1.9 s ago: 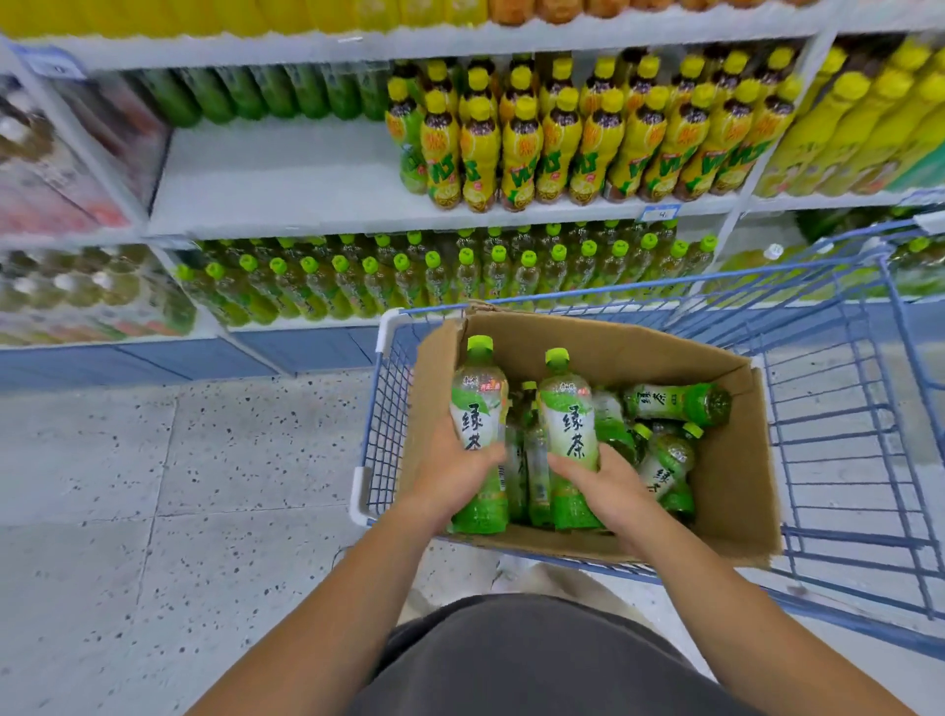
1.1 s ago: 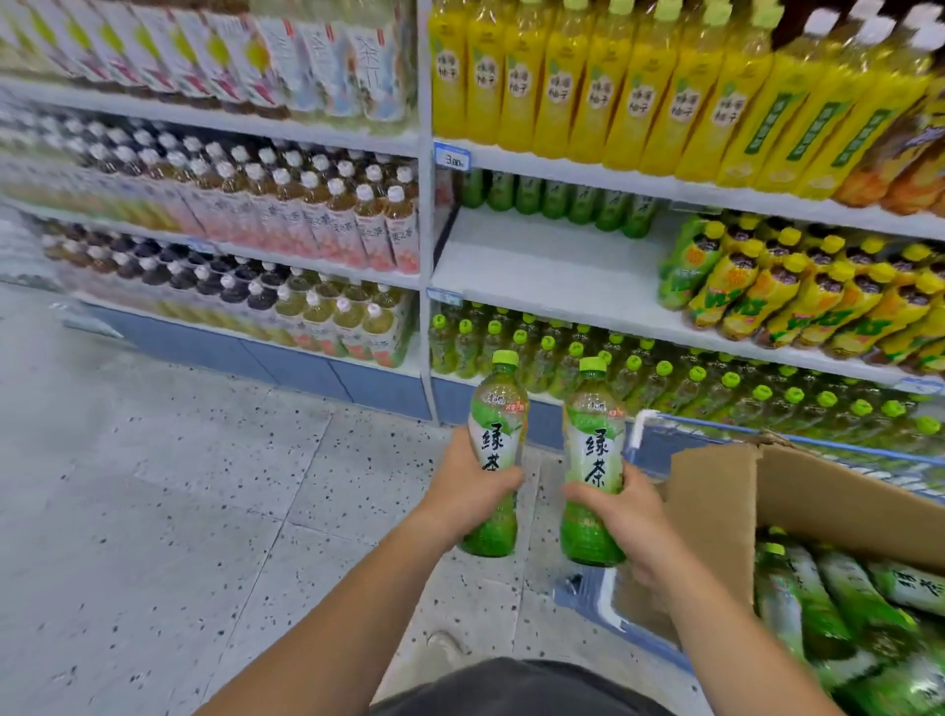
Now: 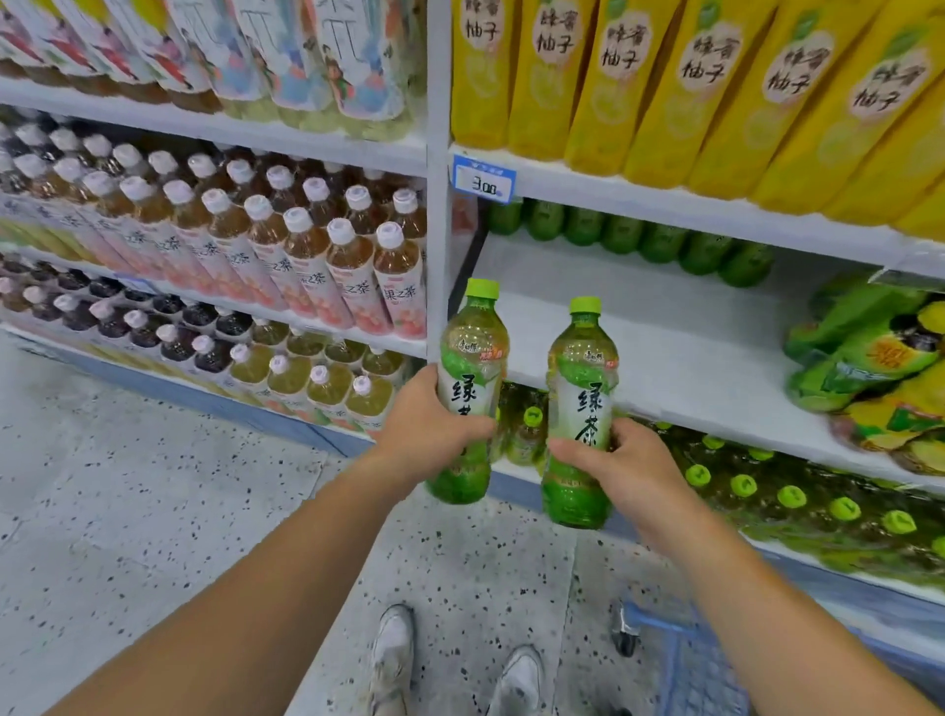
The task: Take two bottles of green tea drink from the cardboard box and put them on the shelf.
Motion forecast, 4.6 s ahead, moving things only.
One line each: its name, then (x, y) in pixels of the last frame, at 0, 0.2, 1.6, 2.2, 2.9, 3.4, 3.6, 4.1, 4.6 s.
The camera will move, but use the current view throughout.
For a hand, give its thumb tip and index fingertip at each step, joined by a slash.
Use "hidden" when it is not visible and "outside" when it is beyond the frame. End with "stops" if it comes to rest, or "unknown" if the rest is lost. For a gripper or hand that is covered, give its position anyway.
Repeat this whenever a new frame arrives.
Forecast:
green tea bottle: (468, 391) (463, 351) (487, 258) (495, 226) stops
green tea bottle: (580, 413) (545, 373) (538, 276) (539, 232) (536, 224) (538, 221) (537, 221) (536, 232) (536, 232)
left hand: (492, 424)/(472, 386) (490, 379)/(475, 349) (506, 307)/(481, 277) (509, 274)/(482, 247) (510, 262)/(486, 240) (510, 259)/(490, 232) (514, 258)/(493, 234) (495, 266)/(484, 245) (501, 296)/(488, 291)
right hand: (544, 437)/(560, 423) (533, 397)/(548, 389) (531, 325)/(554, 299) (530, 268)/(550, 251) (528, 270)/(545, 246) (529, 268)/(550, 246) (529, 268)/(549, 246) (540, 271)/(565, 246) (548, 320)/(561, 311)

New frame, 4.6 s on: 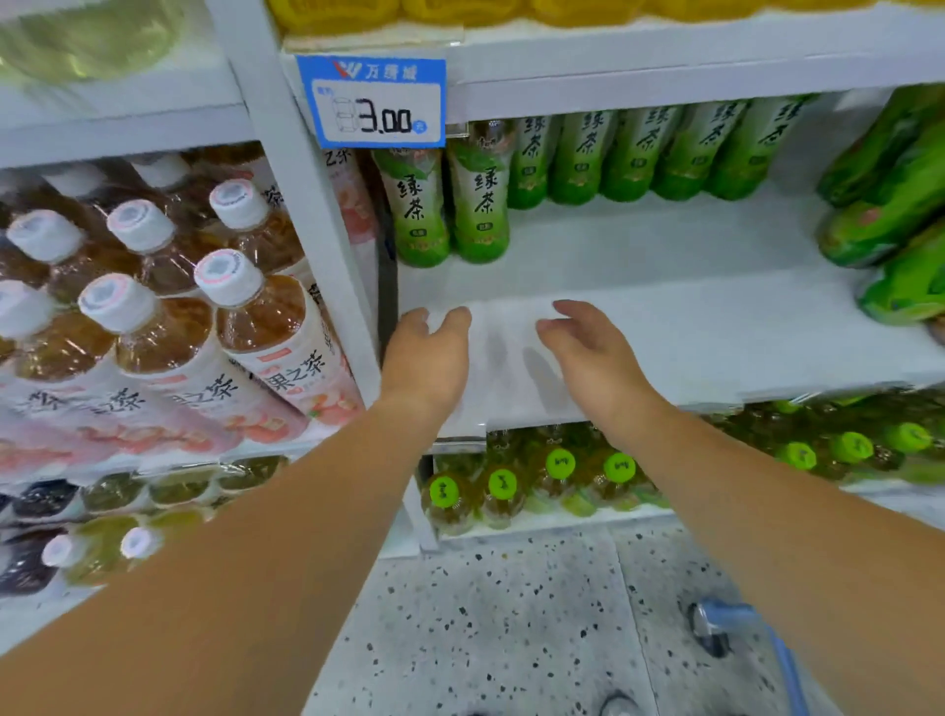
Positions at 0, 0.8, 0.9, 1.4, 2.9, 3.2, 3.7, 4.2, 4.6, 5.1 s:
left hand: (461, 315)/(433, 312) outside outside unknown
right hand: (546, 327)/(553, 306) outside outside unknown

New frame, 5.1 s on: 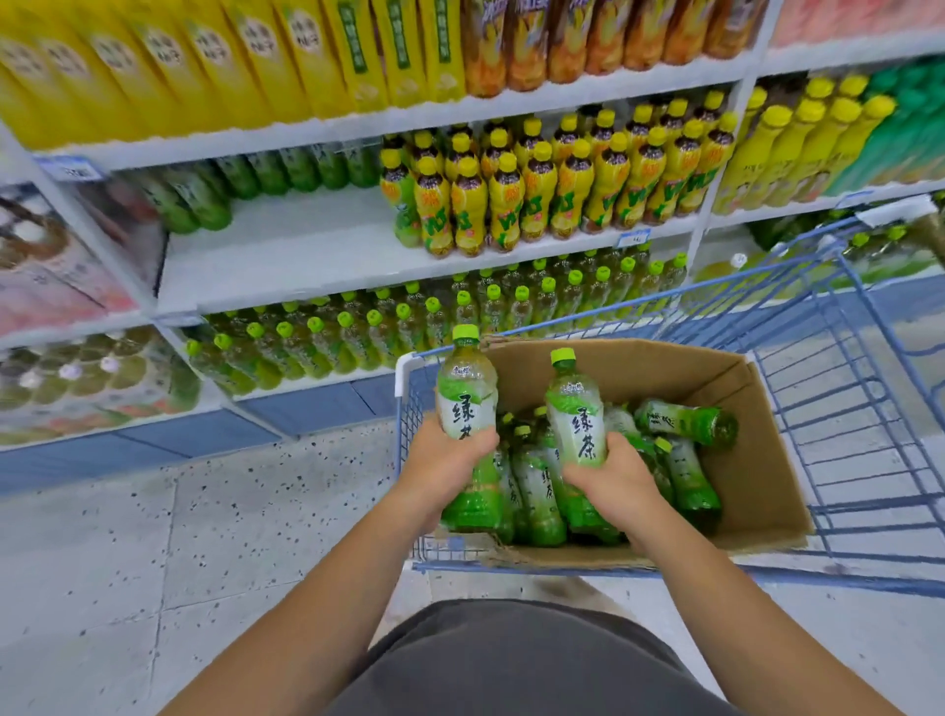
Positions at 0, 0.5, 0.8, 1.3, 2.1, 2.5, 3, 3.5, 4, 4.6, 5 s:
green tea bottle: (468, 428) (217, 436) (65, 404) (62, 287) (177, 230) (193, 217) (188, 214) (197, 205) (208, 182) stops
green tea bottle: (579, 440) (374, 405) (265, 365) (226, 289) (261, 236) (263, 215) (283, 210) (274, 202) (266, 178) (264, 175) (259, 173)
left hand: (501, 436)/(490, 418) (263, 442)/(249, 420) (146, 413)/(131, 385) (136, 313)/(113, 291) (220, 249)/(203, 242) (235, 236)/(216, 219) (237, 238)/(214, 214) (246, 248)/(226, 235) (251, 220)/(238, 220) (247, 220)/(231, 218) (246, 219)/(238, 221)
right hand: (562, 467)/(576, 452) (340, 435)/(359, 417) (236, 405)/(264, 377) (203, 305)/(233, 289) (251, 252)/(265, 239) (256, 241)/(271, 218) (269, 242)/(287, 216) (275, 249)/(283, 227) (272, 219)/(282, 199) (277, 219)/(279, 196) (267, 212)/(278, 195)

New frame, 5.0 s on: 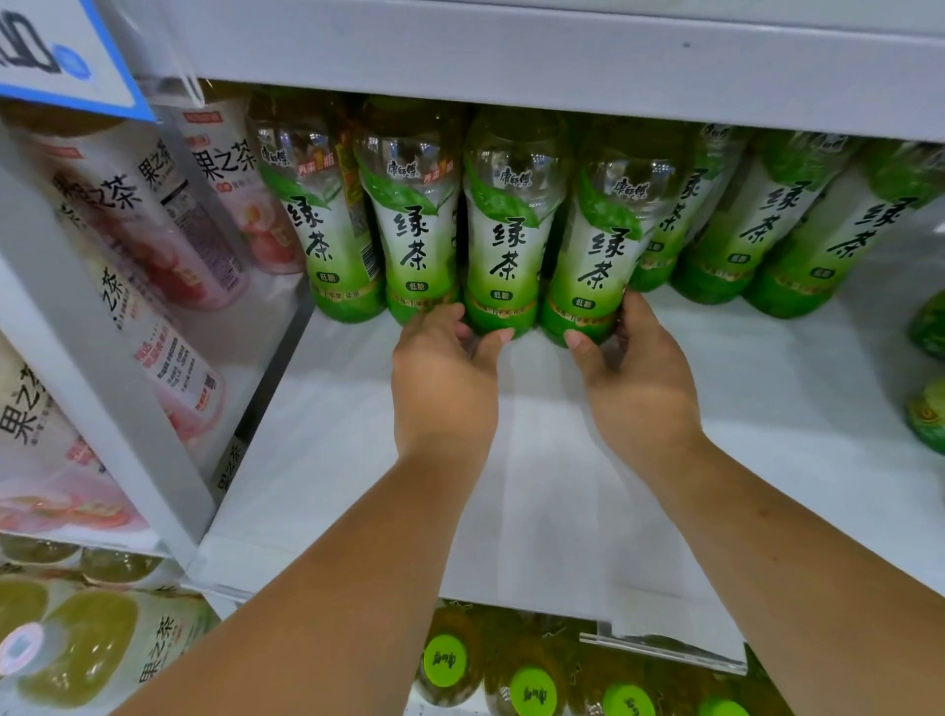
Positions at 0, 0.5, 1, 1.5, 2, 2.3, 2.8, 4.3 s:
green tea bottle: (511, 221) (512, 217) (506, 254) stops
green tea bottle: (610, 233) (613, 229) (618, 236) (590, 281) stops
left hand: (501, 327)/(477, 326) (493, 323)/(480, 333) (494, 327)/(475, 324) (490, 384)/(469, 346) (367, 692)/(383, 578) unknown
right hand: (565, 328)/(593, 290) (566, 326)/(598, 296) (566, 343)/(590, 300) (553, 410)/(582, 375) outside/(646, 638) unknown

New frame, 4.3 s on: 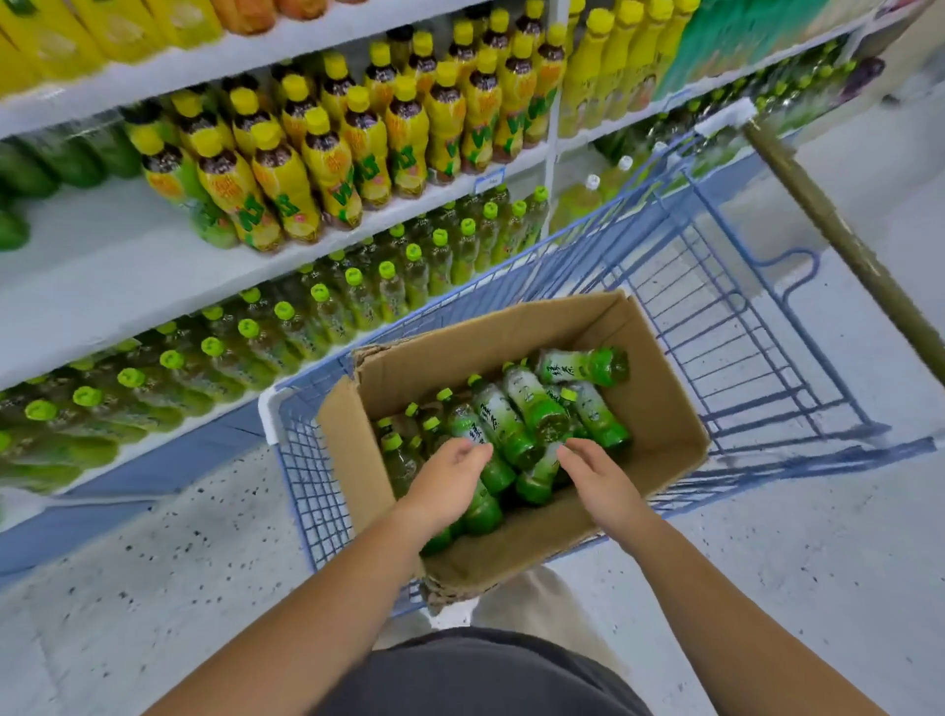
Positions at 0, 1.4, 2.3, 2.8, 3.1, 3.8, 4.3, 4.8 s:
green tea bottle: (502, 421) (509, 427) (465, 449) (464, 478) (402, 529) outside outside outside
green tea bottle: (534, 400) (534, 403) (529, 439) (532, 437) (507, 469) (193, 530) (87, 365) (71, 284)
left hand: (491, 436)/(484, 442) (527, 435)/(515, 435) (489, 468)/(481, 450) (492, 494)/(482, 482) (439, 542)/(423, 513) (32, 645)/(16, 632) outside (11, 309)/outside
right hand: (557, 442)/(562, 435) (523, 405)/(532, 405) (523, 452)/(525, 439) (519, 458)/(533, 420) (490, 502)/(511, 436) (181, 548)/(213, 459) (71, 393)/(127, 318) (85, 307)/(85, 258)

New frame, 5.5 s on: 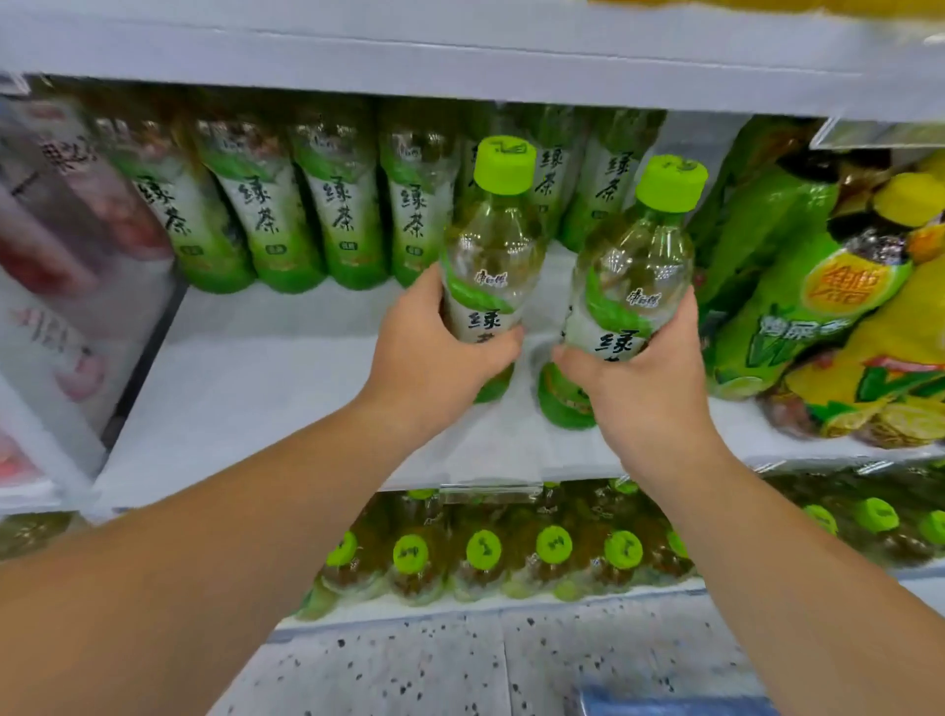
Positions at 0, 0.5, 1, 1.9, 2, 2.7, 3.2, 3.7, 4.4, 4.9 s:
green tea bottle: (487, 273) (492, 268) (503, 214) (498, 189) (496, 190) (496, 192) (489, 222) stops
green tea bottle: (620, 295) (626, 300) (598, 224) (573, 193) (573, 193) (572, 192) (559, 224) stops
left hand: (521, 332)/(493, 283) (497, 375)/(466, 314) (504, 307)/(461, 270) (489, 271)/(469, 288) (489, 269)/(469, 287) (499, 284)/(478, 281) (520, 345)/(492, 307) (520, 468)/(493, 425) unknown
right hand: (551, 355)/(617, 279) (552, 403)/(593, 350) (549, 317)/(582, 277) (533, 275)/(554, 247) (534, 274)/(554, 242) (535, 268)/(550, 241) (552, 321)/(564, 304) (665, 515)/(667, 479) unknown

